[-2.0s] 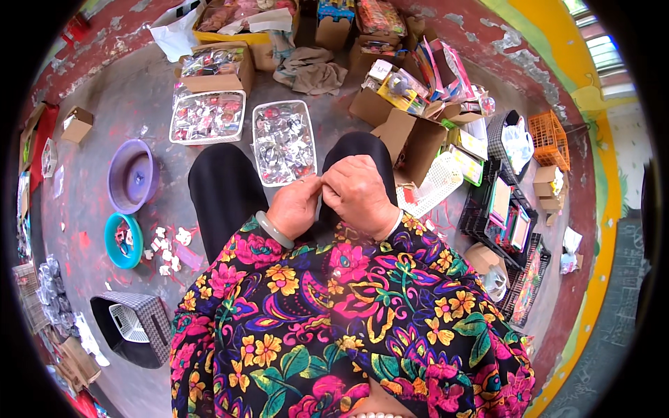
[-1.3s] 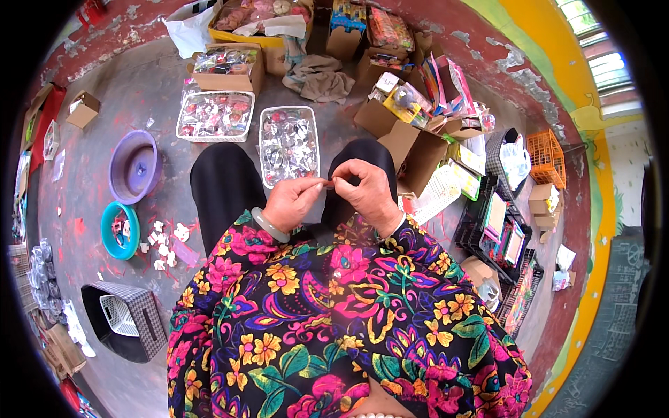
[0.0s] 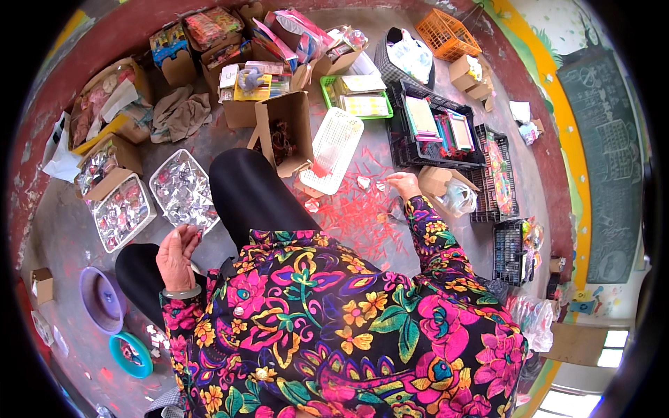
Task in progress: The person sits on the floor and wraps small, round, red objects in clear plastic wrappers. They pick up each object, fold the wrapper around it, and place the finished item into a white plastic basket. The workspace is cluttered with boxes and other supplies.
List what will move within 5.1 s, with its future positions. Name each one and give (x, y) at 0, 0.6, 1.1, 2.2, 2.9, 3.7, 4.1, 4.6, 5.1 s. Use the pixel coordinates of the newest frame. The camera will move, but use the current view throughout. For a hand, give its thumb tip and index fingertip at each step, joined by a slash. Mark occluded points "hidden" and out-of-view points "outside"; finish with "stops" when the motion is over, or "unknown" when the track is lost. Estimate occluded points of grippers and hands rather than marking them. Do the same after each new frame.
clear packet with red bead and dark cord: (194, 230) (194, 233) (194, 232) (201, 226) (210, 234) (219, 240) stops
left hand: (174, 234)/(183, 227) (173, 234)/(183, 228) (175, 233)/(184, 228) (174, 231)/(187, 224) (176, 234)/(185, 219) (192, 237)/(198, 228) (190, 242)/(198, 230) (195, 237)/(201, 230) (197, 238)/(205, 230)
right hand: (387, 180)/(387, 179) (390, 195)/(395, 203) (400, 183)/(397, 195) (345, 145)/(341, 146) (209, 215)/(207, 215) (219, 217)/(210, 215) (224, 217)/(214, 220) (219, 217)/(208, 217) (213, 225)/(210, 225)

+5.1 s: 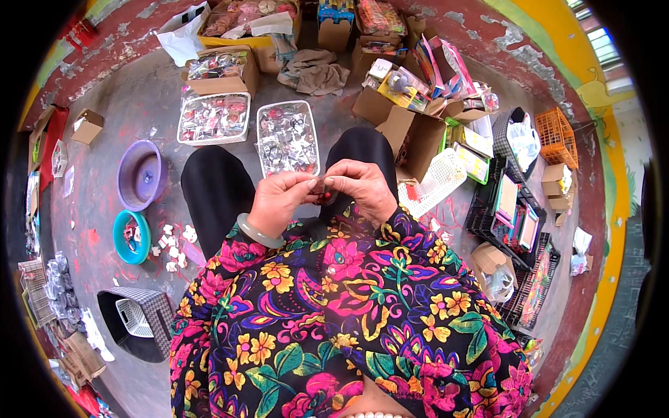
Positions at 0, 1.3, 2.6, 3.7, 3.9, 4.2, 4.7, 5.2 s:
clear packet with red bead and dark cord: (324, 192) (323, 193) (298, 156) hidden hidden hidden hidden hidden
left hand: (309, 181)/(318, 180) (317, 195)/(318, 189) (276, 183)/(281, 181) (271, 183)/(279, 189) (273, 182)/(280, 190) (268, 185)/(273, 193) stops
right hand: (332, 180)/(327, 178) (332, 194)/(332, 189) (302, 146)/(301, 149) (485, 143)/(479, 146) (470, 175)/(466, 177) (420, 192)/(429, 185) (427, 180)/(432, 173) (429, 183)/(430, 179)

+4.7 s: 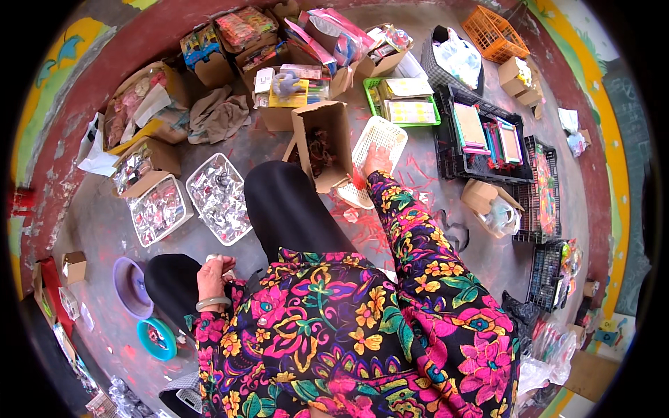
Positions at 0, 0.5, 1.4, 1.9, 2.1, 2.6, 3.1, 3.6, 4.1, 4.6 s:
clear plastic wrapper with red strip: hidden (366, 170) (235, 208) (213, 236) (215, 242) (208, 238) (221, 253) (228, 255) stops
left hand: (218, 256)/(228, 259) (220, 253)/(229, 257) (219, 240)/(232, 222) (206, 243)/(201, 235) (205, 247)/(197, 239) (204, 243)/(213, 234) (223, 250)/(232, 241) (234, 255)/(237, 243) (234, 256)/(236, 245) (228, 254)/(231, 242)
right hand: (371, 157)/(373, 146) (376, 157)/(376, 153) (259, 193)/(254, 192) (222, 228)/(227, 239) (216, 227)/(223, 246) (235, 221)/(237, 234) (231, 252)/(218, 243) (235, 252)/(222, 244) (239, 250)/(220, 242) (241, 242)/(228, 233)

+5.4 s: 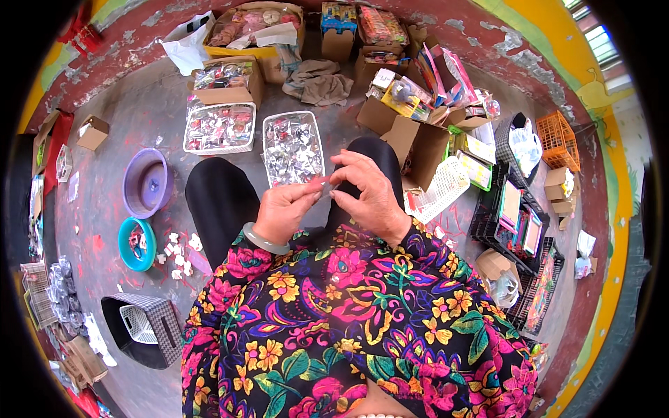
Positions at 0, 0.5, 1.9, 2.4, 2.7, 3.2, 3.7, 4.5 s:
clear plastic wrapper with red strip: (317, 199) (316, 201) (318, 192) (319, 195) (319, 186) (334, 186) (324, 209) (312, 198)
left hand: (315, 196)/(320, 186) (314, 193)/(319, 187) (313, 188)/(325, 188) (309, 189)/(312, 182) (298, 180)/(300, 168) (314, 194)/(318, 168) (322, 197)/(330, 192) (311, 200)/(316, 190)
right hand: (339, 191)/(338, 180) (336, 194)/(335, 181) (338, 188)/(335, 174) (339, 182)/(337, 170) (340, 166)/(327, 187) (343, 170)/(337, 172) (341, 195)/(345, 190) (333, 196)/(335, 196)

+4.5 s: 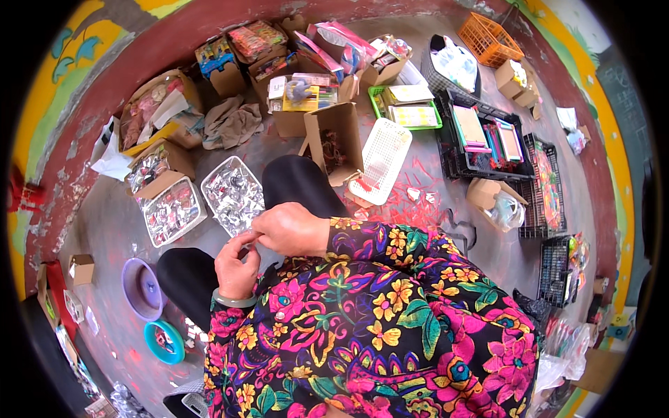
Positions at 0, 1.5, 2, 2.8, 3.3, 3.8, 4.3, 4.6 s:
clear plastic wrapper with red strip: (249, 245) (238, 246) (242, 246) (259, 250) (260, 253) (259, 250) (255, 254) (256, 254)
golden cord bracelet with bead: hidden hidden (341, 139) (246, 229) (246, 234) (246, 234) (248, 240) (252, 246)
left hand: (252, 245)/(252, 235) (232, 247)/(236, 244) (237, 247)/(241, 244) (249, 238)/(255, 233) (249, 237)/(259, 231) (247, 239)/(257, 229) stops
right hand: (261, 235)/(265, 233) (325, 158)/(325, 158) (353, 132)/(344, 131) (250, 217)/(246, 219) (253, 225)/(247, 225) (252, 222)/(242, 218) (251, 229)/(251, 228) (256, 237)/(252, 237)

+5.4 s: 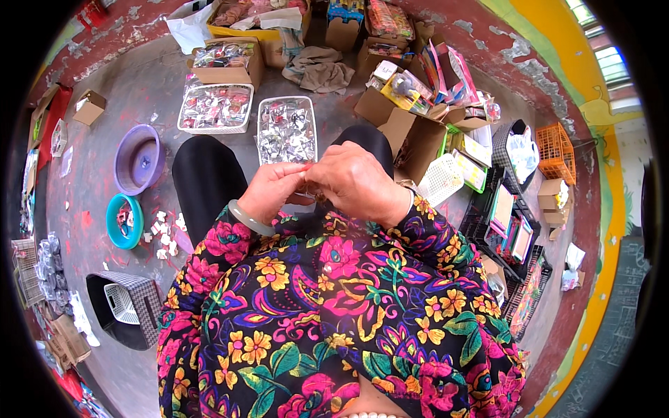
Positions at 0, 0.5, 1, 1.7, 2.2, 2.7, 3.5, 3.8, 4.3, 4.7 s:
clear plastic wrapper with red strip: (304, 191) (308, 188) (311, 182) (317, 171) (315, 174) stops
golden cord bracelet with bead: (319, 179) (320, 176) (321, 172) (329, 171) (322, 171) (324, 174) (320, 175) (317, 173) (312, 172) (309, 169)
left hand: (303, 172)/(317, 171) (304, 171)/(317, 165) (298, 166)/(311, 161) (304, 163)/(315, 143) (303, 159)/(310, 149) (303, 162)/(313, 156) (299, 153)/(308, 154) (302, 153)/(311, 152) (296, 154)/(309, 150) (294, 152)/(308, 149)
right hand: (323, 183)/(316, 180) (331, 169)/(335, 168) (339, 150)/(333, 131) (339, 150)/(335, 145) (329, 157)/(327, 152) (332, 150)/(328, 149) (331, 155)/(326, 152) (332, 154)/(325, 156) (334, 149)/(326, 156) (347, 144)/(344, 141)

